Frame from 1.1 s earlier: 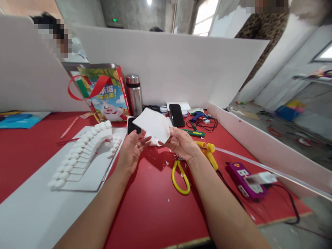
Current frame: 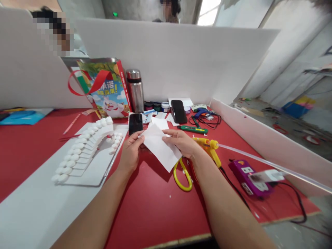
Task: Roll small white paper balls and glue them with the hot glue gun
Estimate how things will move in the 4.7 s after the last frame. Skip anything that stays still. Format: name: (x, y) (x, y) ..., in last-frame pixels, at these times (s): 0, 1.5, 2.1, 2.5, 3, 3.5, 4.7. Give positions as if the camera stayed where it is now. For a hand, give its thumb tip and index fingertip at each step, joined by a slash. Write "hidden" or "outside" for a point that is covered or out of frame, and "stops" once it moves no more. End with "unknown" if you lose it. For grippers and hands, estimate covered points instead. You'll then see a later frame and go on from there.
white tissue paper sheet: (161, 146) (162, 150) (162, 152) (161, 154) (162, 153) (151, 140) (159, 152)
right hand: (161, 140)/(156, 134) (161, 139)/(156, 134) (162, 140)/(156, 136) (161, 142)/(154, 139) (162, 143)/(155, 141) (150, 156)/(154, 143) (161, 139)/(150, 133)

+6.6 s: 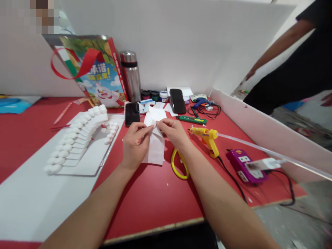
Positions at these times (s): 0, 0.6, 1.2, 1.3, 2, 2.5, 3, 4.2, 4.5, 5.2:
white tissue paper sheet: (155, 145) (159, 147) (159, 142) (157, 142) (165, 147) (169, 148) (167, 148) (152, 133) (152, 132) (167, 147)
left hand: (150, 131)/(156, 126) (151, 128)/(151, 132) (147, 130)/(146, 133) (147, 130)/(146, 133) (150, 129)/(151, 135) (150, 129)/(150, 131) (150, 129)/(150, 129) (151, 132)/(151, 136) (150, 131)/(152, 133) (151, 132)/(155, 128)
right hand: (155, 121)/(159, 129) (152, 130)/(153, 131) (153, 130)/(147, 129) (151, 131)/(146, 132) (148, 130)/(149, 134) (149, 131)/(152, 136) (149, 130)/(151, 135) (154, 132)/(156, 139) (154, 130)/(157, 137) (153, 126)/(155, 137)

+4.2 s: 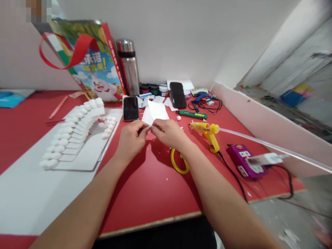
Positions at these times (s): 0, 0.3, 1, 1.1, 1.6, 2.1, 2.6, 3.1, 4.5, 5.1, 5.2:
white tissue paper sheet: (151, 128) (151, 126) (167, 142) (167, 141) (168, 141) (166, 141) (163, 136) (163, 139) stops
left hand: (150, 127)/(151, 131) (150, 125)/(151, 128) (150, 126)/(155, 122) (151, 127)/(155, 121) (153, 125)/(157, 121) (150, 124)/(152, 124) (149, 124)/(152, 126) (149, 125)/(151, 129) (149, 124)/(154, 125) (147, 123)/(148, 122) (147, 123)/(149, 122)
right hand: (153, 127)/(156, 133) (153, 125)/(156, 132) (152, 121)/(155, 132) (152, 119)/(155, 130) (153, 121)/(153, 130) (150, 119)/(152, 129) (148, 121)/(153, 124) (150, 124)/(153, 126) (149, 122)/(153, 124) stops

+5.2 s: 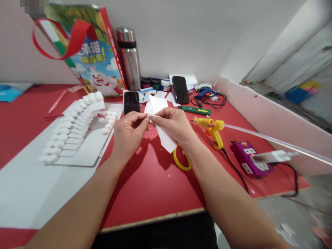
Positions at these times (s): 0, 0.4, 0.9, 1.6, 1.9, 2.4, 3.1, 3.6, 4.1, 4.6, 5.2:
white tissue paper sheet: (165, 137) (158, 139) (164, 138) (167, 133) (169, 132) (166, 130) (160, 132) (162, 127) (164, 125) (151, 114) (163, 123)
left hand: (149, 118)/(151, 118) (149, 118)/(154, 114) (151, 116)/(155, 113) (148, 116)/(152, 115) (150, 116)/(153, 115) (149, 115)/(150, 112) (149, 117)/(153, 112) (150, 115)/(154, 113) (149, 114)/(151, 112) (148, 114)/(149, 111) (149, 114)/(152, 112)
right hand: (149, 118)/(154, 120) (150, 114)/(153, 119) (152, 115)/(154, 120) (160, 97)/(153, 117) (153, 106)/(151, 118) (148, 114)/(157, 117) (151, 112)/(154, 118) (155, 104)/(157, 116) (150, 115)/(151, 117) (151, 117)/(152, 120) (153, 111)/(152, 117)

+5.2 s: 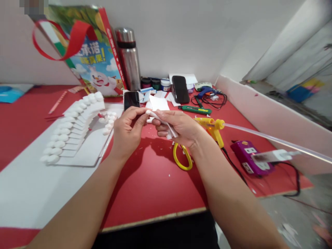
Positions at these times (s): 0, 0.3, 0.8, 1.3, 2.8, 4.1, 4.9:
white tissue paper sheet: (162, 122) (149, 112) (147, 112) (151, 114) (149, 112) (161, 121) (152, 115)
right hand: (153, 111)/(151, 117) (151, 112)/(149, 119) (150, 116)/(148, 123) (153, 114)/(149, 118) (151, 116)/(152, 121) (157, 107)/(153, 116) (149, 117)/(148, 124)

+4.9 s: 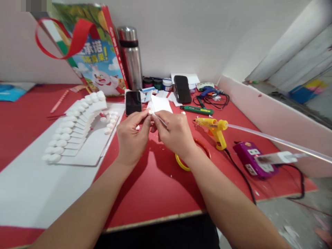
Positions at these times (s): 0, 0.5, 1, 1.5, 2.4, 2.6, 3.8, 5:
white tissue paper sheet: (155, 116) (158, 116) (154, 115) (161, 118) (152, 113) (154, 113) (157, 115) (158, 118)
right hand: (152, 117)/(150, 124) (155, 116)/(155, 127) (153, 116)/(154, 122) (160, 108)/(157, 118) (155, 116)/(152, 125) (157, 115)/(155, 124) (153, 114)/(157, 123) (161, 103)/(157, 116)

